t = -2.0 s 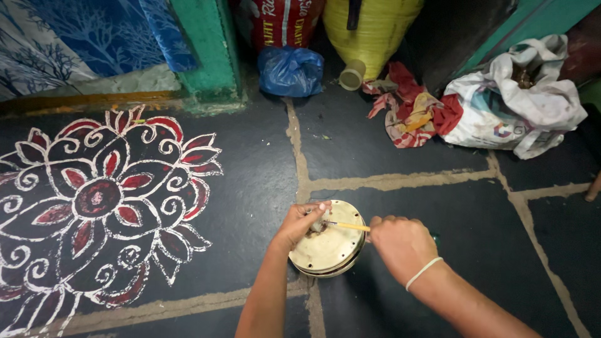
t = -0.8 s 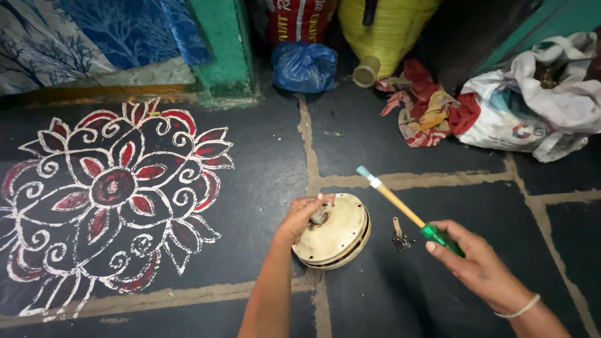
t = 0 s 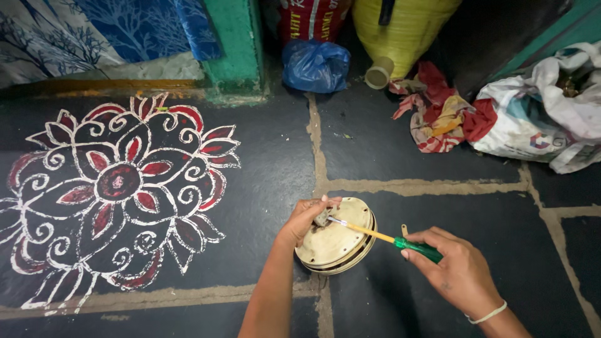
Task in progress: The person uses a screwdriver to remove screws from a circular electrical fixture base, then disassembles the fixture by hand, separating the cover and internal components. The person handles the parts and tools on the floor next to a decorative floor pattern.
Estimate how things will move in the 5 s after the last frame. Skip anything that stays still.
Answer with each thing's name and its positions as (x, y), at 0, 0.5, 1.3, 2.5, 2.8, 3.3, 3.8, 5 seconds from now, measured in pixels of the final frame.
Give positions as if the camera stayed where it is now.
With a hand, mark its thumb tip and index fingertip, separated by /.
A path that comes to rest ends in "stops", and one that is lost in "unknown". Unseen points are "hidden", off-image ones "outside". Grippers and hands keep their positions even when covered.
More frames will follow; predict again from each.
green-handled screwdriver: (386, 238) (384, 237) (384, 237) (383, 235) (382, 235) (379, 232) (376, 227) (376, 223)
right hand: (400, 252)/(406, 239) (398, 250)/(404, 240) (397, 250)/(403, 242) (394, 246)/(401, 235) (393, 245)/(401, 234) (394, 238)/(409, 246) (388, 243)/(390, 220) (378, 236)/(389, 224)

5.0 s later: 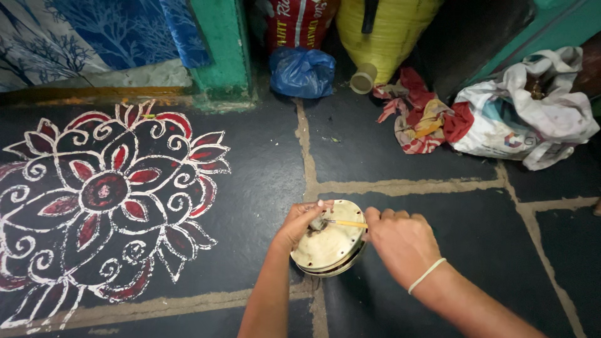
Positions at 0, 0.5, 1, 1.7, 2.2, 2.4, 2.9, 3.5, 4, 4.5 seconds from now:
green-handled screwdriver: (366, 225) (367, 224) (370, 227) (382, 232) (380, 235) (384, 233) (386, 233) (390, 231) (402, 239) (395, 237)
right hand: (369, 238)/(379, 226) (374, 233)/(371, 224) (377, 238)/(376, 231) (368, 233)/(367, 228) (363, 231)/(359, 225) (359, 229)/(359, 229) (356, 229)/(354, 224) (350, 224)/(346, 214) (352, 229)/(359, 225) (349, 229)/(353, 230)

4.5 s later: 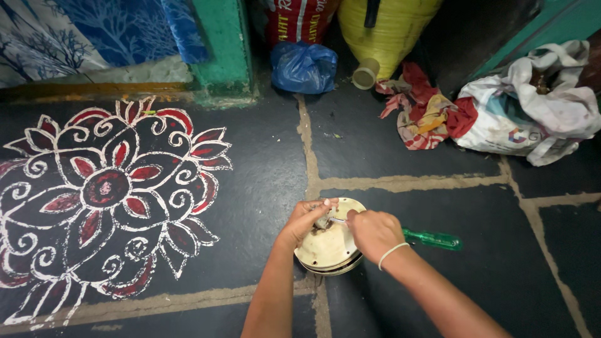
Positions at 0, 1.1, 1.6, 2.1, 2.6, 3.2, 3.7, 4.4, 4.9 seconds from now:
green-handled screwdriver: (398, 232) (394, 226) (386, 230) (415, 207) (412, 277) (388, 234) (376, 232) (372, 238) (369, 226)
left hand: (329, 202)/(338, 207) (331, 202)/(339, 205) (328, 199)/(336, 202) (324, 203)/(334, 207) (325, 199)/(333, 203) (319, 195)/(330, 202) stops
right hand: (351, 224)/(356, 225) (346, 222)/(351, 223) (330, 223)/(336, 221) (388, 199)/(390, 207) (393, 251)/(391, 255) (402, 255)/(397, 227) (389, 249)/(392, 233) (382, 255)/(387, 240) (377, 235)/(396, 234)

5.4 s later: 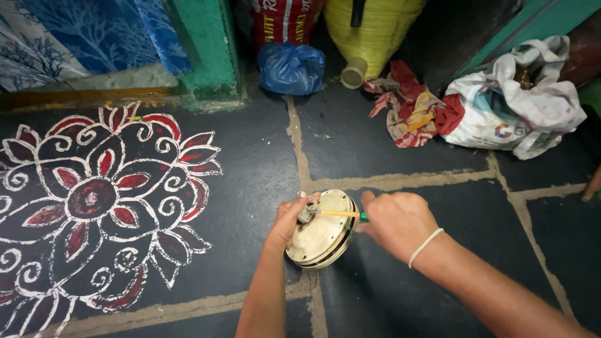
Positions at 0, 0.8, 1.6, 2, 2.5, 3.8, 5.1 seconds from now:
left hand: (305, 193)/(319, 198) (312, 197)/(322, 203) (312, 196)/(323, 203) (312, 196)/(323, 203) (315, 197)/(325, 202) stops

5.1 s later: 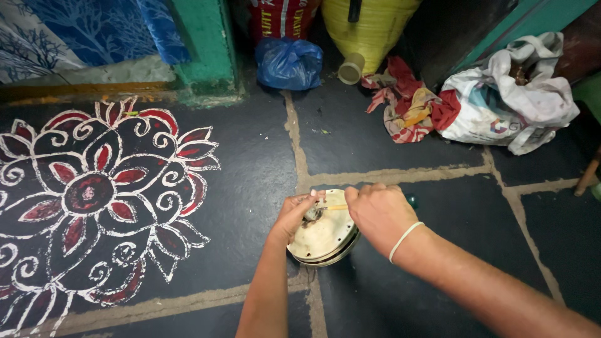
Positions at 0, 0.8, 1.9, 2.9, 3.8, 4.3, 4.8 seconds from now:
green-handled screwdriver: (359, 206) (365, 202) (382, 212) (402, 302) stops
round cream fixture housing: (323, 228) (322, 228) (323, 230) (328, 231) (338, 239) stops
small metal bracket: (311, 213) (311, 213) (315, 216) (319, 218) (343, 233) stops
left hand: (316, 193)/(325, 197) (315, 193)/(325, 197) (323, 196)/(330, 200) (326, 199)/(330, 206) (353, 252)/(340, 211) (346, 261)/(326, 207) (351, 267)/(316, 215)
right hand: (361, 211)/(364, 203) (354, 208)/(352, 200) (351, 213)/(347, 207) (371, 224)/(375, 221) (349, 238)/(349, 236) (350, 237)/(351, 236) (352, 241)/(354, 236)

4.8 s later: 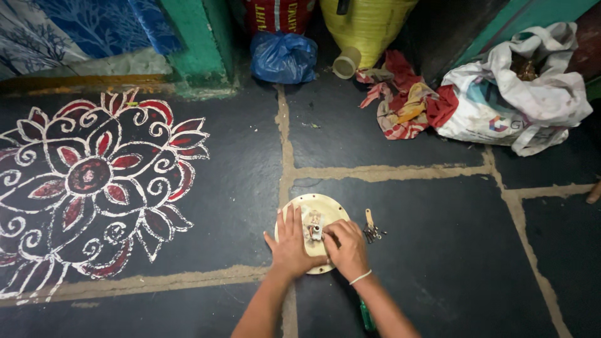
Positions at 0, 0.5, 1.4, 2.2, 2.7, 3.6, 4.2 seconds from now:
left hand: (326, 263)/(295, 209) (321, 246)/(301, 204) (321, 249)/(308, 202) (312, 245)/(307, 201) (318, 245)/(308, 218) (318, 260)/(308, 210) (318, 265)/(307, 211)
right hand: (324, 236)/(326, 232) (322, 233)/(324, 234) (322, 242)/(323, 237) (319, 247)/(322, 246) (386, 251)/(390, 251) (306, 237)/(322, 222) (315, 239)/(322, 230)

